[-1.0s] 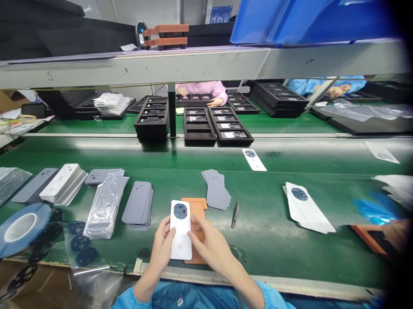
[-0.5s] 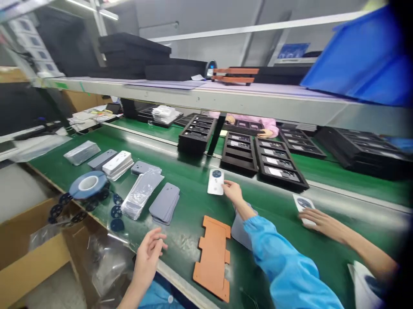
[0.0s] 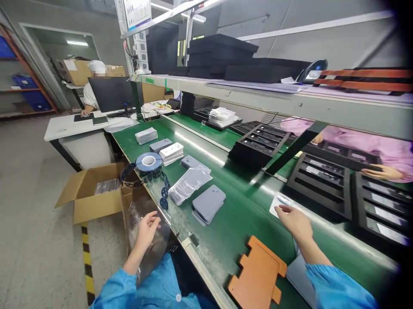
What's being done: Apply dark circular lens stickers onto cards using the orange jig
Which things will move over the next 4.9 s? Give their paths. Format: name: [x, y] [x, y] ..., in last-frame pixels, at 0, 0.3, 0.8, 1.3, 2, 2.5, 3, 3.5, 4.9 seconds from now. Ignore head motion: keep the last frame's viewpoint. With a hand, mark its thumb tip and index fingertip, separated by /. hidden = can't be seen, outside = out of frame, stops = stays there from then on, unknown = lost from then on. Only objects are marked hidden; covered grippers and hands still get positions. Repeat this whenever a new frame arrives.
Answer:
white card with dark lens circle: [279, 204] [268, 210] stops
clear strip of dark lens stickers: [164, 199] [161, 213] [160, 230] [155, 231] [154, 225] [153, 222] [157, 222] [156, 220] hidden
dark circular lens sticker: hidden hidden hidden hidden hidden [152, 240] [160, 242] [163, 244] [272, 292]
left hand: [159, 219]/[156, 212] [157, 232]/[158, 218] [152, 250]/[158, 239] [148, 232]/[148, 229] [153, 236]/[152, 234] [149, 229]/[147, 224] [158, 240]/[162, 233] [163, 240]/[163, 239] [266, 276]/[256, 271]
right hand: [271, 205]/[271, 207] [204, 226]/[204, 222] [152, 243]/[153, 238] [154, 259]/[152, 256] [146, 256]/[145, 240] [154, 246]/[152, 248] [162, 246]/[159, 242] [166, 243]/[163, 242] [286, 297]/[279, 299]

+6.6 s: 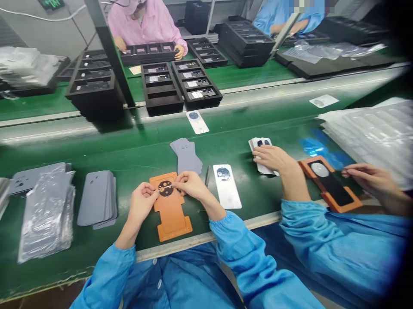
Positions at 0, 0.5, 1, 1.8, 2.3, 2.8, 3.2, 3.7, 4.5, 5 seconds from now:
white card with dark lens circle and gray back: [226, 186] [226, 186] [226, 186] [227, 218] [199, 204] [132, 179] stops
gray-backed white card with camera holes: [187, 158] [187, 158] [187, 158] [187, 158] [187, 158] [187, 158] [189, 163] [189, 160] [162, 205] [166, 206]
left hand: [160, 191]/[153, 191] [160, 191]/[152, 191] [158, 193]/[153, 192] [157, 187]/[149, 193] [154, 185]/[157, 191] [125, 172]/[121, 165] [150, 192]/[155, 182] [153, 192]/[158, 185] [157, 238]/[160, 223] [161, 240]/[172, 224]
right hand: [169, 185]/[176, 184] [172, 185]/[177, 185] [175, 184]/[180, 183] [221, 243]/[227, 219] [205, 228]/[196, 209] [180, 163]/[183, 144] [185, 161]/[187, 143] [185, 159]/[188, 137] [161, 187]/[164, 184] [168, 192]/[161, 182]

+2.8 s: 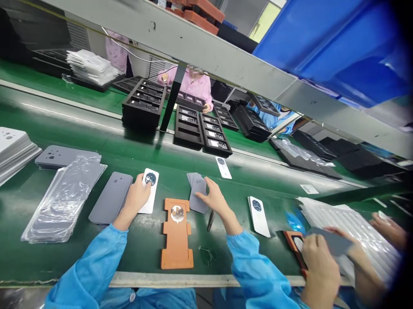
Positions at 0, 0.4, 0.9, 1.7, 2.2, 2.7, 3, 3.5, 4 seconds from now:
dark circular lens sticker: [177, 214] [177, 214] [177, 214] [177, 214] hidden hidden hidden hidden [173, 183]
gray-backed white card with camera holes: [198, 195] [199, 196] [200, 193] [185, 228] [179, 230] [176, 217] [176, 217] [184, 233] [176, 199]
left hand: [150, 182]/[147, 174] [170, 211]/[176, 203] [170, 211]/[175, 207] [169, 261]/[179, 246] [163, 265]/[178, 252] [167, 263]/[177, 254] [167, 263]/[178, 252] [170, 239]/[172, 230] [160, 202]/[158, 193]
right hand: [196, 194]/[202, 178] [197, 193]/[202, 178] [198, 191]/[205, 173] [190, 211]/[189, 209] [187, 217]/[182, 206] [162, 233]/[171, 209] [162, 222]/[171, 204] [182, 240]/[184, 221] [180, 205]/[179, 196]

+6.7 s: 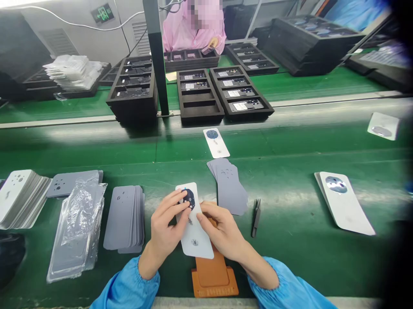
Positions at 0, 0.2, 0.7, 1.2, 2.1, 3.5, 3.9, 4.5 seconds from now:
white card with dark lens circle and gray back: [194, 221] [194, 216] [198, 218] [196, 214] [194, 218] [160, 221] [160, 224] [175, 213]
left hand: [184, 210]/[190, 206] [173, 206]/[172, 198] [187, 208]/[190, 211] [188, 214]/[195, 217] [184, 222]/[192, 232] [168, 212]/[172, 220] [168, 211]/[174, 222] [149, 202]/[157, 209]
right hand: [198, 212]/[195, 222] [201, 209]/[193, 213] [200, 209]/[192, 202] [200, 212]/[188, 205] [198, 223]/[182, 211] unknown

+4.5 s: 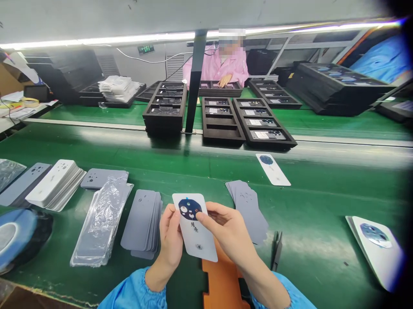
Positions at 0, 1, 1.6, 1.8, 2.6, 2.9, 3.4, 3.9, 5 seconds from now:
white card with dark lens circle and gray back: [195, 226] [189, 227] [188, 226] [191, 233] [192, 220] [191, 217] [194, 217] [194, 218] [193, 222]
left hand: [178, 209]/[182, 217] [176, 202]/[176, 218] [173, 203]/[180, 217] [176, 203]/[184, 214] [190, 211]/[192, 203] [190, 211]/[194, 204] [191, 215]/[198, 206] [190, 216]/[198, 209] [190, 215]/[198, 210]
right hand: [195, 213]/[190, 209] [187, 221]/[184, 224] [190, 213]/[186, 217] [203, 201]/[196, 209] [197, 214]/[193, 210] [197, 210]/[194, 215] [200, 216]/[196, 223] [200, 218]/[196, 225] [199, 218]/[193, 224]

